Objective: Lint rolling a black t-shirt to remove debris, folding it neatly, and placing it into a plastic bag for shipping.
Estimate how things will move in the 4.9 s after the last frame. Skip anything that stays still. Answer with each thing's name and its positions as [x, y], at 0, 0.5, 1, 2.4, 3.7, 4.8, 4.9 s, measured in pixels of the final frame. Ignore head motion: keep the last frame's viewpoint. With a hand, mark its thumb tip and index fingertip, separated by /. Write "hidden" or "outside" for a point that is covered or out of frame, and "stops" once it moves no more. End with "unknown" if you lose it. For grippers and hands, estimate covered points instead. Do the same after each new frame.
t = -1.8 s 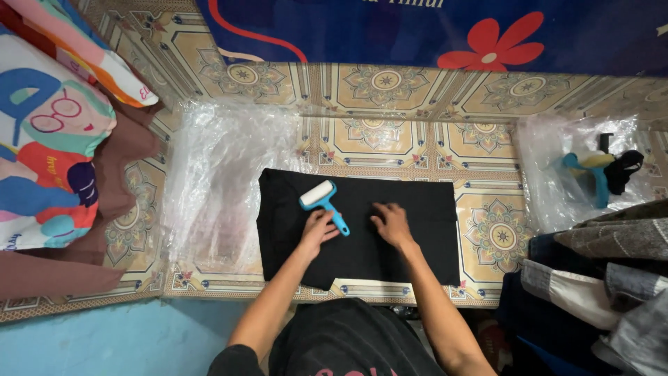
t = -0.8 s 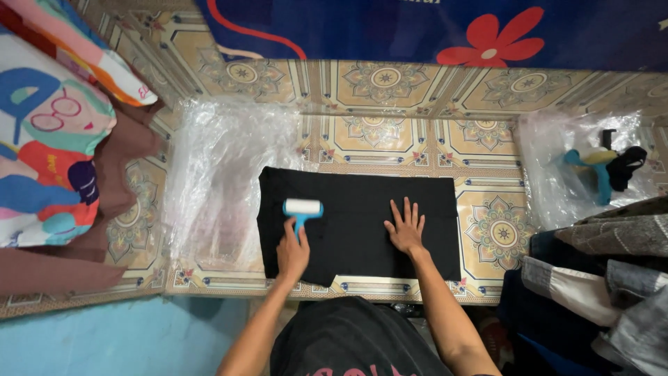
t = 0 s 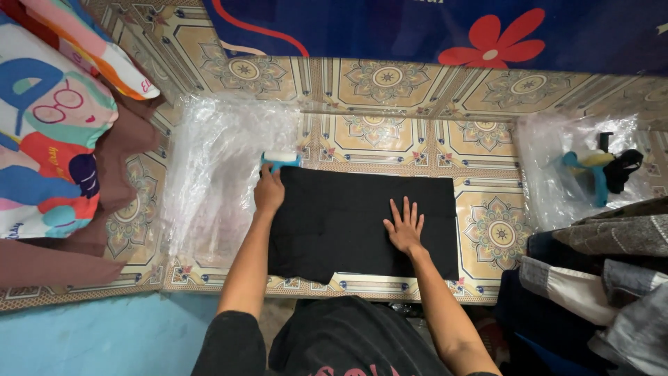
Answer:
black t-shirt: [358, 225] [358, 225] [358, 225] [358, 225] [356, 198] [357, 187] [357, 187]
blue lint roller: [279, 165] [286, 229] [311, 209] [417, 197] [478, 205] stops
left hand: [278, 171]/[272, 167] [285, 245]/[279, 235] [307, 224]/[305, 213] [335, 211]/[337, 194] [326, 237]/[332, 232] [343, 213]/[347, 196] [345, 223]/[351, 208]
right hand: [385, 218]/[392, 201] [385, 217]/[391, 200] [384, 218]/[391, 200] [415, 212]/[423, 201] [443, 251]/[442, 249] [469, 225]/[479, 223] [469, 225]/[479, 224]

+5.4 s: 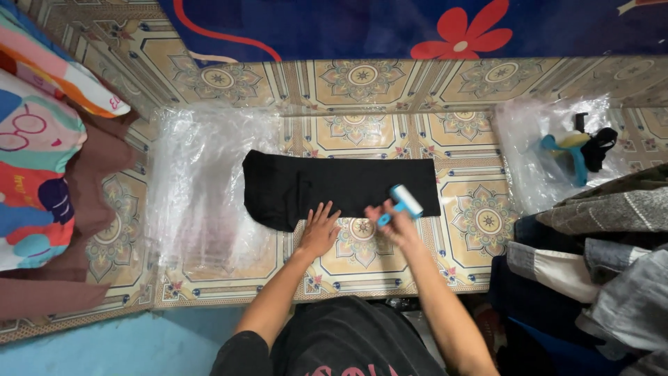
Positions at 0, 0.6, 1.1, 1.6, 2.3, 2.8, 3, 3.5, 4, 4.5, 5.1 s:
black t-shirt: [340, 188] [340, 188] [340, 188] [340, 188] [340, 188] [338, 189] [340, 189] [353, 191] stops
blue lint roller: [401, 206] [418, 204] [388, 215] [419, 205] [369, 202] [347, 198] [359, 199] [373, 201] stops
left hand: [338, 228]/[339, 212] [334, 226]/[340, 213] [334, 227]/[340, 213] [313, 228]/[320, 215] [278, 203]/[280, 196] [281, 189]/[271, 181] [270, 183]/[268, 195] [296, 197]/[293, 192] [313, 207]/[309, 198] [314, 208]/[310, 203] [280, 179]/[278, 169]
right hand: [388, 197]/[381, 207] [411, 190]/[405, 198] [375, 210]/[373, 218] [432, 212]/[429, 200] [385, 208]/[375, 197] [366, 206]/[360, 194] [376, 209]/[375, 197] [393, 210]/[390, 198] stops

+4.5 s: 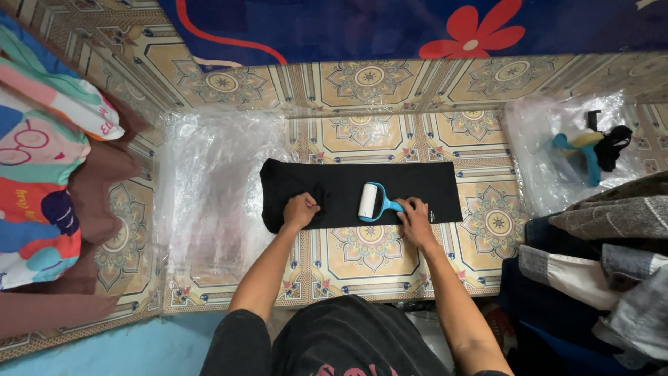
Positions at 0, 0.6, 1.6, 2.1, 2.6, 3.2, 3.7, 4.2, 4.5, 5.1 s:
black t-shirt: [359, 194] [360, 195] [356, 196] [356, 196] [356, 196] [356, 196] [356, 196] [356, 196] [356, 196] [343, 195]
blue lint roller: [378, 204] [377, 204] [313, 222] [283, 225] [278, 180] [270, 177] [304, 191] [372, 204] [431, 188] [421, 174]
left hand: [318, 210]/[315, 206] [284, 183]/[282, 173] [327, 233]/[336, 237] [289, 245]/[291, 250] [276, 197]/[276, 198] [267, 192]/[266, 196] [305, 209]/[303, 212] [373, 232]/[368, 221] [351, 225]/[352, 207] [347, 218]/[353, 209]
right hand: [398, 213]/[395, 200] [400, 214]/[392, 201] [365, 214]/[361, 205] [375, 227]/[377, 202] [374, 228]/[377, 202] [372, 227]/[377, 203] [373, 229]/[377, 205] [362, 219]/[367, 213] [421, 204]/[431, 199] [416, 193]/[431, 179]

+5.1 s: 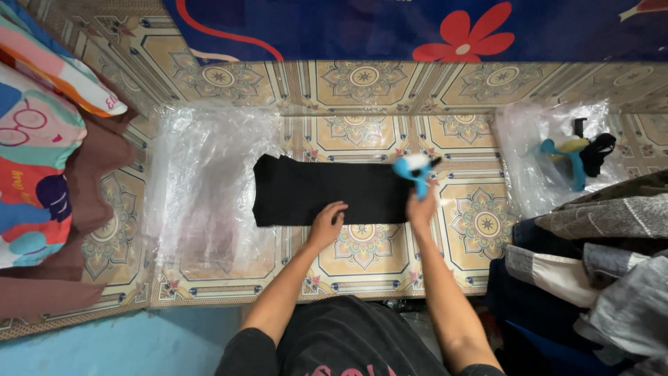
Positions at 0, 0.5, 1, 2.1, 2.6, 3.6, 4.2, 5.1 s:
black t-shirt: [339, 192] [323, 195] [323, 195] [323, 195] [323, 195] [324, 192] [363, 191] [347, 212]
blue lint roller: [416, 172] [395, 198] [386, 203] [357, 172] [392, 195] [426, 200] stops
left hand: [343, 215]/[349, 206] [348, 220]/[345, 205] [341, 232]/[350, 216] [344, 239]/[355, 223] [341, 240]/[353, 220] [273, 210]/[265, 212] [372, 214]/[373, 205] [324, 214]/[315, 208]
right hand: [412, 191]/[426, 177] [401, 213]/[404, 198] [401, 210]/[391, 200] [385, 189]/[371, 171] [422, 200]/[406, 186] [340, 233]/[339, 207] [379, 231]/[379, 221] [369, 207]/[374, 205]

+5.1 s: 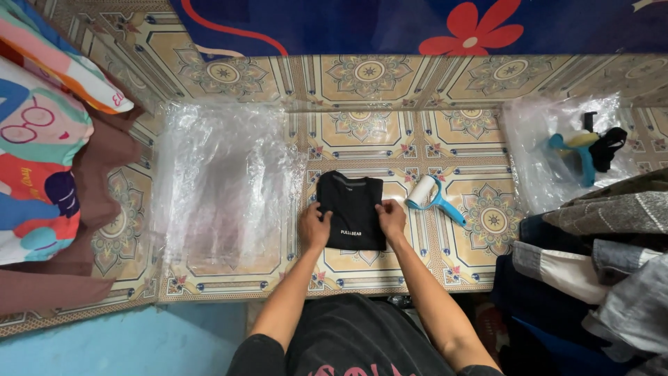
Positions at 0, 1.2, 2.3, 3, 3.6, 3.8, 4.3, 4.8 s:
black t-shirt: [352, 211] [350, 209] [346, 199] stops
blue lint roller: [433, 198] [377, 222] [377, 196] [336, 212] [347, 196] [368, 206] [353, 197] [336, 175]
left hand: [330, 213]/[320, 206] [328, 199]/[321, 185] [345, 230]/[348, 212] [301, 216]/[304, 210] [335, 231]/[343, 223] [335, 231]/[343, 222] [333, 230]/[341, 223] [324, 230]/[333, 230]
right hand: [375, 206]/[379, 204] [376, 238]/[377, 221] [381, 210]/[380, 197] [358, 222]/[347, 206] [355, 212]/[357, 197] [370, 213]/[373, 203] [353, 204]/[359, 196] [345, 190]/[343, 175]

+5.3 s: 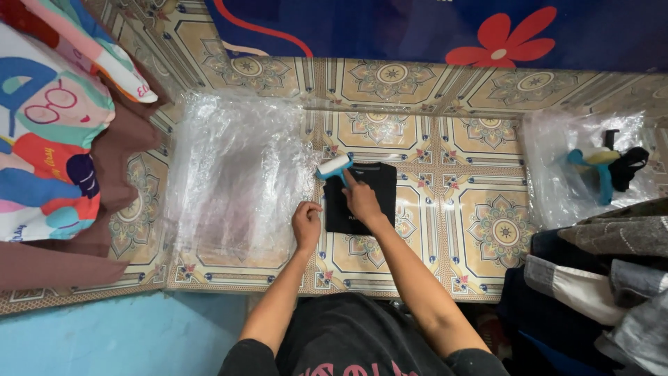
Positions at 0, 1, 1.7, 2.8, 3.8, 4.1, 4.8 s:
black t-shirt: [360, 197] [360, 197] [360, 197] [361, 202] [376, 210] stops
blue lint roller: [338, 170] [415, 200] [422, 203] stops
clear plastic bag: hidden hidden [241, 175] [240, 176] [359, 226] [352, 220] [309, 170]
left hand: [312, 213]/[321, 213] [343, 225]/[347, 212] [244, 194]/[243, 191] [249, 185]/[250, 182] [368, 235]/[368, 226] [379, 232]/[368, 207] [303, 194]/[309, 190]
right hand: [345, 191]/[345, 172] [405, 219]/[417, 194] [356, 228]/[358, 206] [375, 214]/[398, 197] [386, 212]/[387, 205] [390, 208]/[387, 207] [380, 202]/[385, 187]

